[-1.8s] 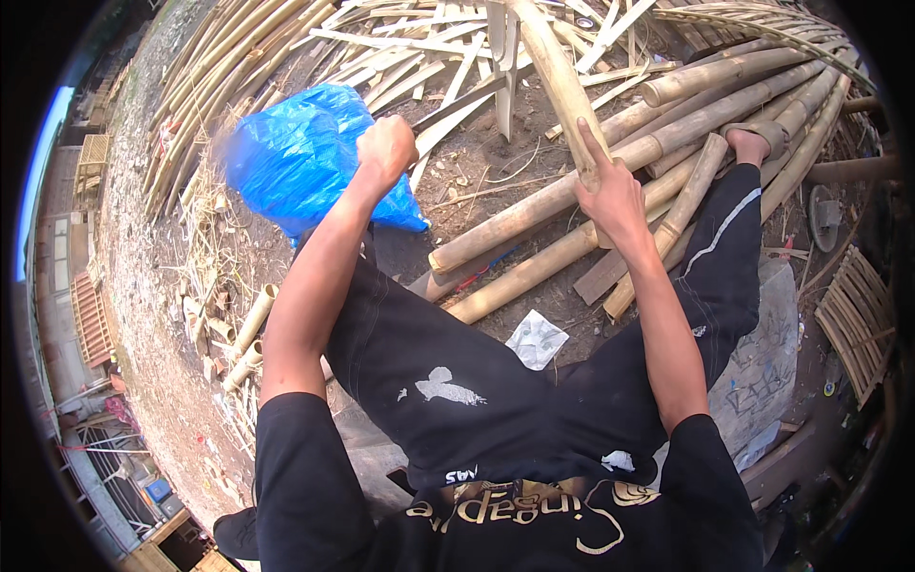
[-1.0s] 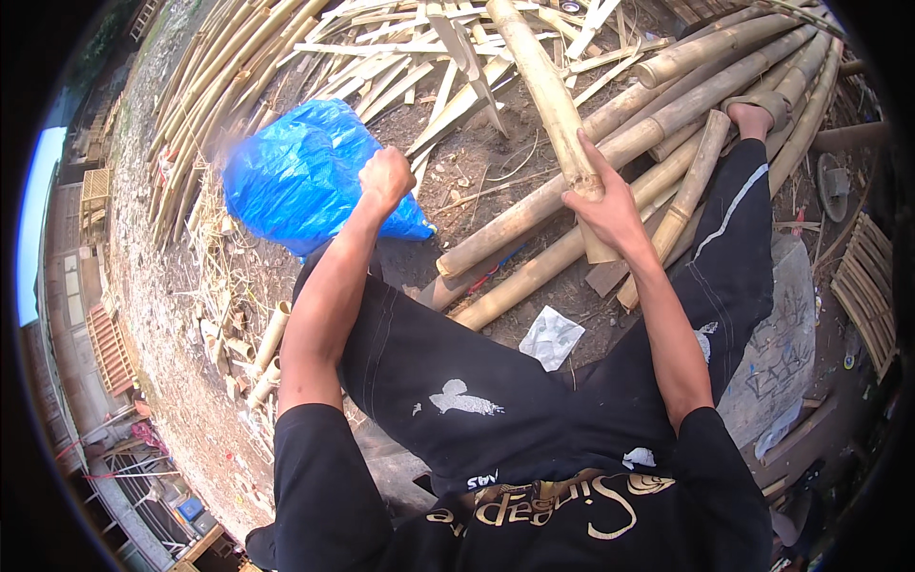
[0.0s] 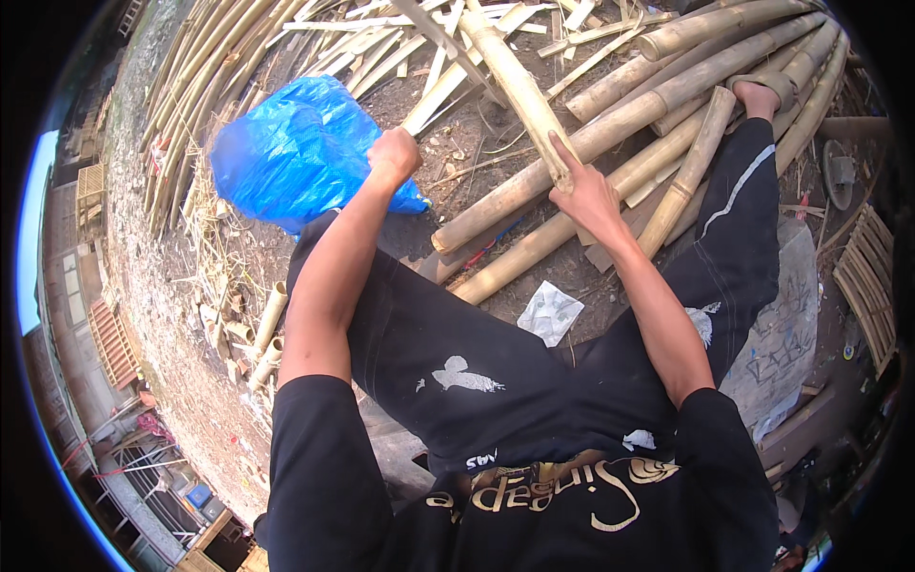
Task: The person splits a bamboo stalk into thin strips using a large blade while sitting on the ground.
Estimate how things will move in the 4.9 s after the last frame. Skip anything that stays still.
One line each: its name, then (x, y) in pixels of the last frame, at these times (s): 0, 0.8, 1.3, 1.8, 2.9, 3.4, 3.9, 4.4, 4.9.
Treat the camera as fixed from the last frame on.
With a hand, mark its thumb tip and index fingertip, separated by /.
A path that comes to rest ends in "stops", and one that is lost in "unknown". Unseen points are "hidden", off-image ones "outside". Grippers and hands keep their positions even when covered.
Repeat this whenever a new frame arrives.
large machete blade: (448, 112) (455, 108) (458, 110) (461, 114) (460, 126) (469, 120) (467, 127) (473, 133) (475, 130)
short thick bamboo pole: (532, 112) (563, 103) (560, 114) (567, 126) (615, 162) (588, 142) (573, 149) (553, 144) (573, 169)
narrow bamboo strip: (455, 50) (472, 40) (481, 52) (483, 59) hidden (497, 76) (488, 76) (483, 78) (468, 67)
left hand: (406, 155)/(400, 152) (423, 152)/(415, 147) (426, 154)/(420, 152) (432, 157)/(424, 152) (428, 169)/(420, 166) (450, 162)/(437, 159) (444, 175)/(437, 171) (449, 178)/(443, 174) (451, 181)/(444, 179)
right hand: (558, 183)/(562, 123) (570, 181)/(579, 121) (573, 191)/(575, 132) (563, 186)/(570, 128) (586, 196)/(605, 132) (577, 200)/(592, 136) (575, 203)/(583, 142) (578, 207)/(578, 147) (591, 211)/(605, 156)

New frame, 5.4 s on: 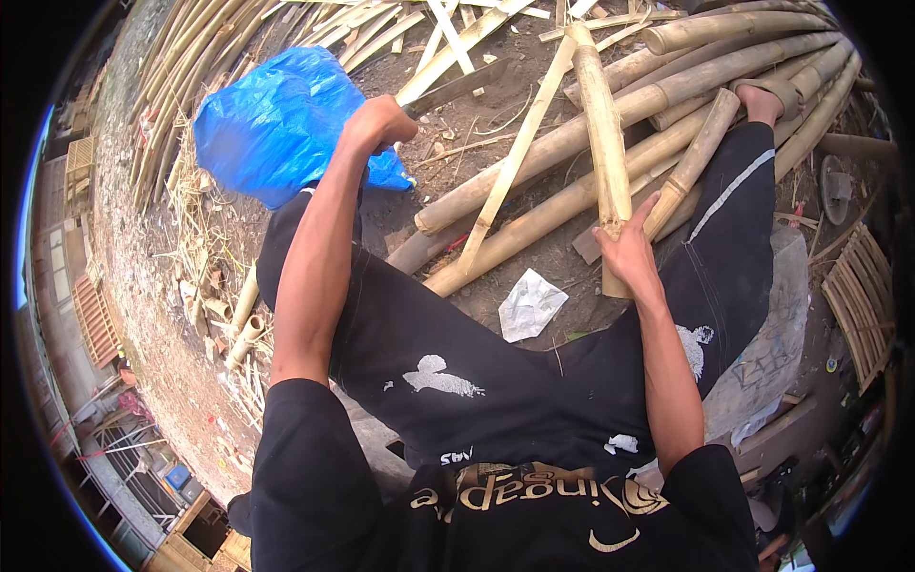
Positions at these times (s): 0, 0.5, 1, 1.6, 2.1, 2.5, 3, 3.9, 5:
large machete blade: (452, 90) (378, 61) (318, 93) (320, 100) (299, 92) (289, 103) (316, 93) (324, 89) (350, 90)
short thick bamboo pole: (606, 150) (588, 157) stops
narrow bamboo strip: (518, 154) (519, 164) outside hidden hidden hidden hidden hidden hidden
wide pale bamboo slat: (457, 50) (457, 50) (457, 50) (445, 52) outside (488, 37) (440, 17) outside outside
left hand: (402, 133)/(391, 142) (330, 111)/(328, 115) (288, 140)/(287, 144) (282, 146)/(279, 150) (274, 155)/(263, 167) (270, 163)/(258, 173) (282, 154)/(283, 158) (285, 146)/(284, 152) (301, 141)/(292, 146)
right hand: (601, 231)/(656, 195) (494, 183)/(539, 189) outside (426, 64)/(446, 66) outside (529, 62)/(537, 49) (464, 22)/(460, 29) outside (625, 9)/(635, 6)

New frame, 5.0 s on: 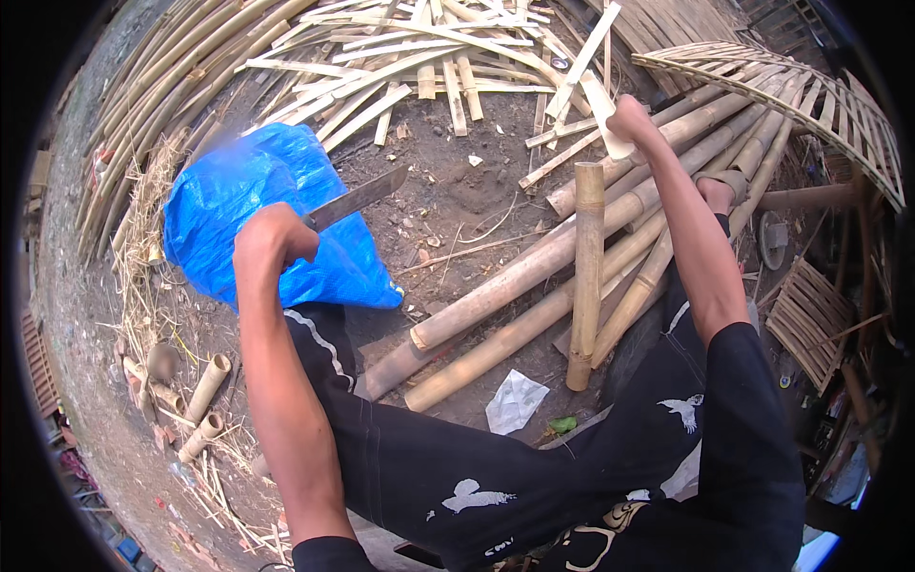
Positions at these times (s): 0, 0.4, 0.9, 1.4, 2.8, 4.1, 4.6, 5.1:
large machete blade: (355, 199) (367, 197) (374, 195) (395, 183) (411, 192) (459, 73) (470, 82) (465, 108)
short thick bamboo pole: (588, 272) (588, 272) (588, 272) (588, 272) (588, 272) (588, 272) (588, 272) (578, 289)
wide pale bamboo slat: (605, 114) (635, 131) (649, 172) (596, 76) (563, 74) (490, 124) (503, 139) (503, 166)
left hand: (297, 254)/(285, 258) (312, 255)/(299, 255) (321, 249)/(306, 252) (342, 236)/(326, 239) (356, 238)/(347, 227) (411, 200)/(390, 214) (419, 200)/(392, 210) (437, 210)/(417, 214)
right hand: (611, 119)/(618, 114) (641, 137)/(643, 139) (669, 171)/(669, 180) (606, 80)/(610, 76) (587, 84)/(596, 76) (506, 112)/(479, 113) (527, 127)/(521, 118) (569, 327)/(603, 287)

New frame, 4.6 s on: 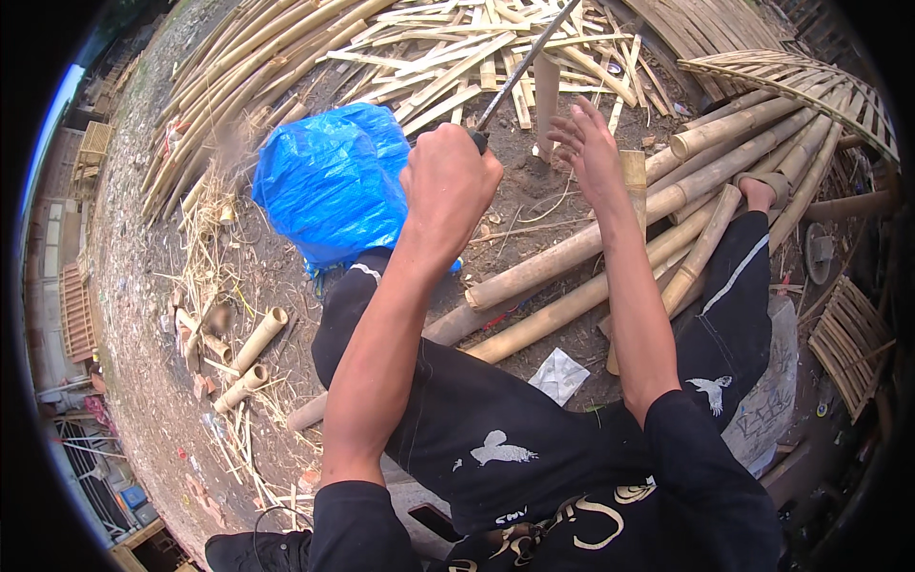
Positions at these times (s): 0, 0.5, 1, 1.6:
large machete blade: (523, 66) (520, 84) (579, 48) (578, 92)
short thick bamboo pole: (633, 214) (621, 264) (688, 212) (669, 148)
wide pale bamboo slat: (546, 104) (545, 116) (565, 105) (571, 122)
left hand: (484, 150)/(462, 159) (498, 161)/(482, 165) (523, 142)/(505, 137) (519, 148)/(509, 145)
right hand: (574, 109)/(572, 105) (614, 309)/(648, 272) (675, 246)/(722, 212) (684, 216)/(708, 136)

